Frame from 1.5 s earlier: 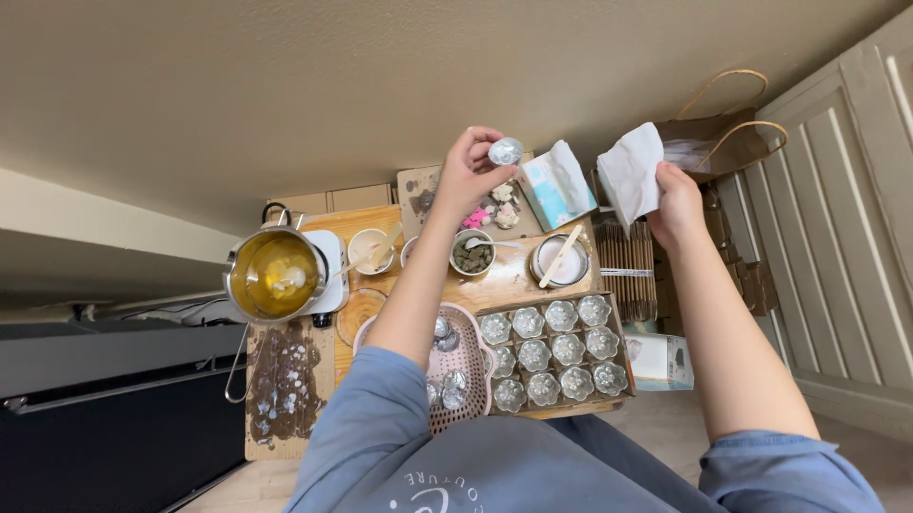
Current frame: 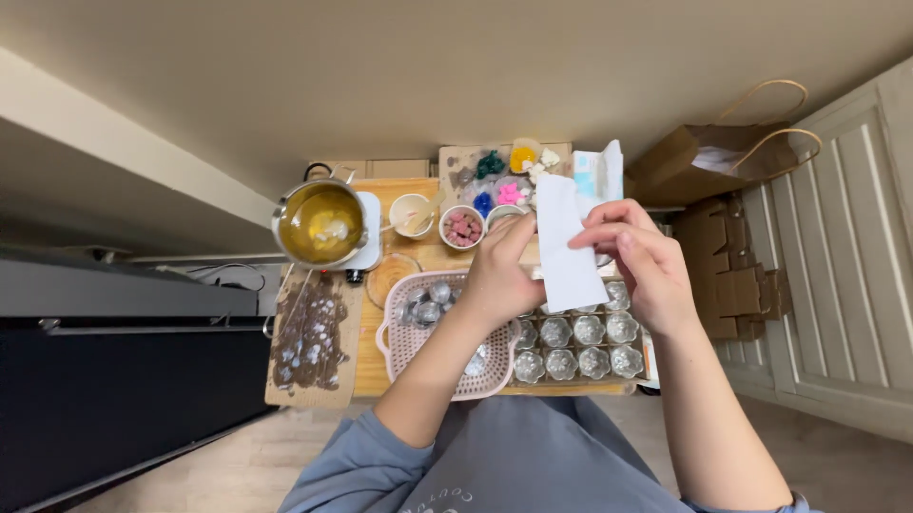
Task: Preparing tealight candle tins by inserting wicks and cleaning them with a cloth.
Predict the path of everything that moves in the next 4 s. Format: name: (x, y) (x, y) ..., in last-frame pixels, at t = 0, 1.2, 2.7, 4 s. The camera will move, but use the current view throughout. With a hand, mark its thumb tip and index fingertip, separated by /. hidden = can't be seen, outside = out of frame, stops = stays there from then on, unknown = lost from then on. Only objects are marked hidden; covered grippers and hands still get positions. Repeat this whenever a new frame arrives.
white tissue: (568, 245) (437, 327) (453, 315) (496, 286)
left hand: (574, 272)/(558, 225) (391, 322)/(407, 311) (445, 302)/(437, 299) (482, 283)/(476, 278)
right hand: (618, 241)/(581, 248) (442, 318)/(446, 300) (456, 299)/(465, 297) (491, 273)/(498, 267)

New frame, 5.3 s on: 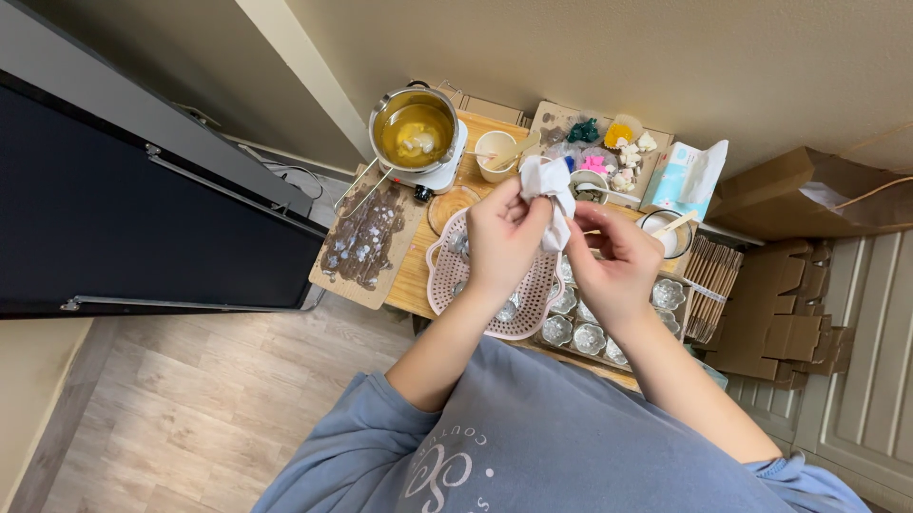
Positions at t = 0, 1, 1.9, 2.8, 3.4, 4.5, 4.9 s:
white tissue: (548, 192) (546, 208) (572, 225) (567, 207) (561, 211) (510, 194) (504, 191)
small aluminium tealight tin: hidden hidden hidden (591, 201) (628, 181) (550, 208) (546, 212)
left hand: (547, 200)/(550, 191) (551, 213)/(567, 208) (551, 214)/(538, 204) (549, 216)/(551, 197) (533, 214)/(525, 199) (510, 203)/(536, 208) (509, 202)/(523, 201)
right hand: (567, 225)/(573, 208) (566, 231)/(578, 221) (610, 223)/(611, 197) (602, 196)/(613, 197) (651, 171)/(665, 184) (568, 215)/(569, 163) (570, 226)/(542, 194)

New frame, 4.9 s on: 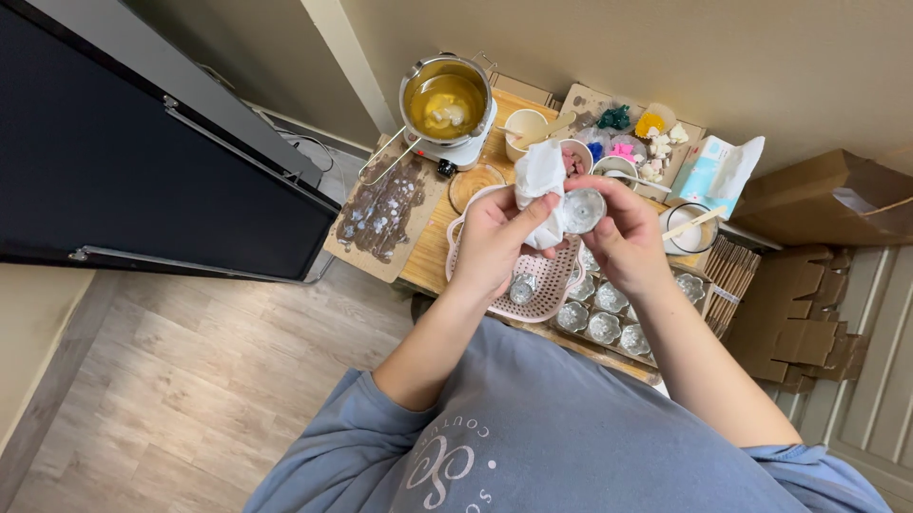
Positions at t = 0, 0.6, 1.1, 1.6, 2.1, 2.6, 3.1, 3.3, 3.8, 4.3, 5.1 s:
white tissue: (539, 185) (408, 191) (391, 175) (529, 161) (536, 197) (544, 160) (552, 168) (553, 157) (538, 128) (520, 127) (531, 133)
small aluminium tealight tin: (581, 211) (460, 94) (470, 96) (542, 182) hidden hidden hidden hidden (557, 137) (553, 125) (557, 138)
left hand: (544, 197)/(557, 197) (415, 193)/(412, 180) (389, 170)/(380, 149) (521, 167)/(526, 135) (536, 187)/(529, 171) (542, 173)/(529, 159) (538, 189)/(539, 169) (538, 176)/(534, 167) (542, 145)/(527, 138) (534, 131)/(521, 134) (544, 138)/(530, 141)
right hand: (605, 228)/(575, 191) (466, 96)/(457, 67) (490, 80)/(463, 95) (571, 160)/(541, 179) (566, 184)/(548, 209) (550, 197)/(548, 160) (551, 195)/(568, 186) (551, 180)/(564, 176) (563, 147)/(574, 141) (559, 146)/(570, 166) (566, 152)/(559, 154)

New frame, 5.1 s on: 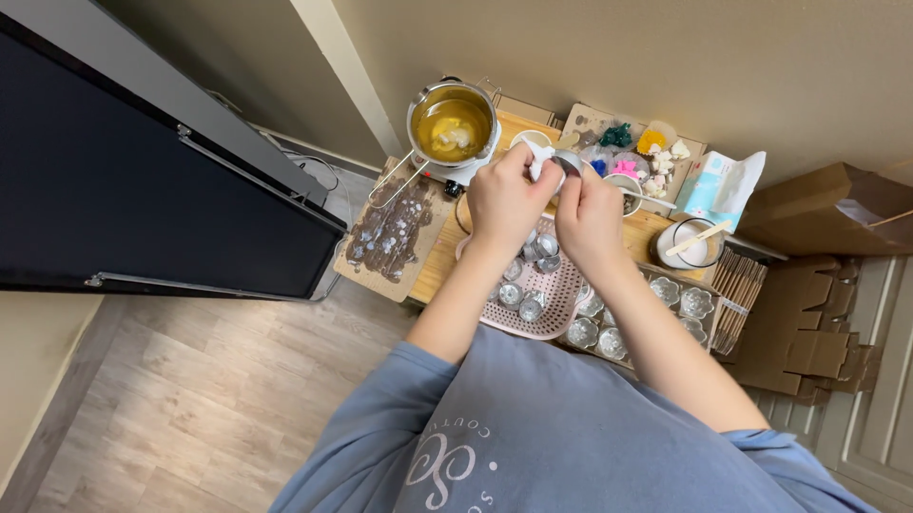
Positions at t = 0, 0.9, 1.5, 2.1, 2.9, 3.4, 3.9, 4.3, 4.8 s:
white tissue: (538, 157) (516, 211) (452, 236) (466, 246) (466, 246) (464, 246) stops
small aluminium tealight tin: (566, 164) (526, 198) (504, 238) (492, 226) stops
small aluminium tealight tin: hidden hidden hidden (548, 248) (553, 258) (543, 255) (502, 250) (506, 243) (506, 243)
left hand: (551, 162)/(536, 165) (523, 204)/(518, 214) (448, 231)/(451, 231) (460, 242)/(464, 242) (461, 241)/(465, 239) (460, 244)/(465, 241) (449, 239)/(453, 236) stops
right hand: (572, 174)/(565, 176) (544, 196)/(549, 200) (515, 227)/(530, 229) (551, 261)/(559, 263) (572, 256)/(570, 259) (560, 256)/(554, 257) (528, 261)/(515, 254) (522, 236)/(524, 219) (552, 280)/(552, 281)

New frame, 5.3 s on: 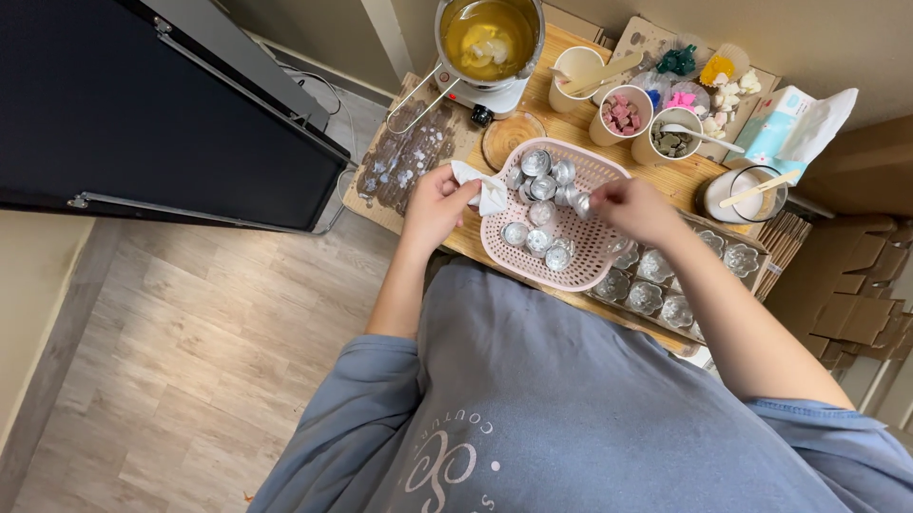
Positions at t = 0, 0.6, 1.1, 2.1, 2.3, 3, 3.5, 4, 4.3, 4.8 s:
white tissue: (482, 188) (480, 187) (486, 182) (545, 209) (543, 207) (470, 175) (466, 176) (586, 202) (587, 208) (601, 209)
small aluminium tealight tin: (583, 205) (568, 238) (564, 220) (575, 223) (566, 221) (541, 216) (529, 213) (605, 187) (608, 194) (605, 195)
left hand: (476, 183)/(480, 182) (473, 182)/(479, 181) (479, 178)/(496, 168) (559, 223)/(567, 207) (563, 216)/(569, 202) (480, 175)/(481, 178) (475, 176)/(478, 176) (592, 206)/(596, 184) (600, 201)/(601, 181) (598, 206)/(609, 194)
right hand: (596, 207)/(596, 207) (587, 234)/(582, 239) (591, 245)/(580, 230) (605, 224)/(608, 182) (585, 203)/(560, 188) (503, 234)/(518, 211) (523, 227)/(537, 209) (614, 204)/(616, 177) (608, 217)/(602, 170) (602, 225)/(597, 176)

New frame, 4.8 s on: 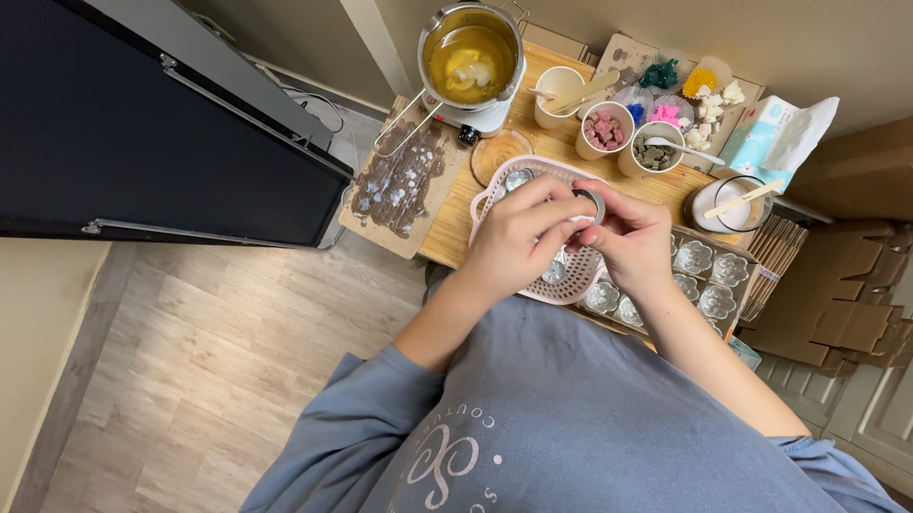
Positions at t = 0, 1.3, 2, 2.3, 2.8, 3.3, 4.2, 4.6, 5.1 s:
white tissue: (579, 221) (557, 200) (487, 200) (481, 202) (500, 226) (535, 268) (486, 207) (489, 205) (507, 211)
small aluminium tealight tin: (589, 205) (602, 203) (521, 182) stops
small aluminium tealight tin: hidden hidden hidden hidden hidden hidden (552, 238) (529, 260) (543, 238)
left hand: (576, 218)/(585, 206) (553, 203)/(552, 186) (482, 186)/(480, 174) (476, 189)/(474, 179) (497, 215)/(494, 210) (537, 258)/(530, 252) (480, 196)/(485, 193) (477, 193)/(483, 190) (502, 201)/(510, 184)
right hand: (585, 235)/(580, 187) (632, 187)/(593, 183) (525, 198)/(540, 168) (515, 205)/(520, 183) (596, 179)/(600, 172) (554, 225)/(560, 218) (579, 261)/(564, 248) (544, 251)/(544, 256) (589, 262)/(558, 247)

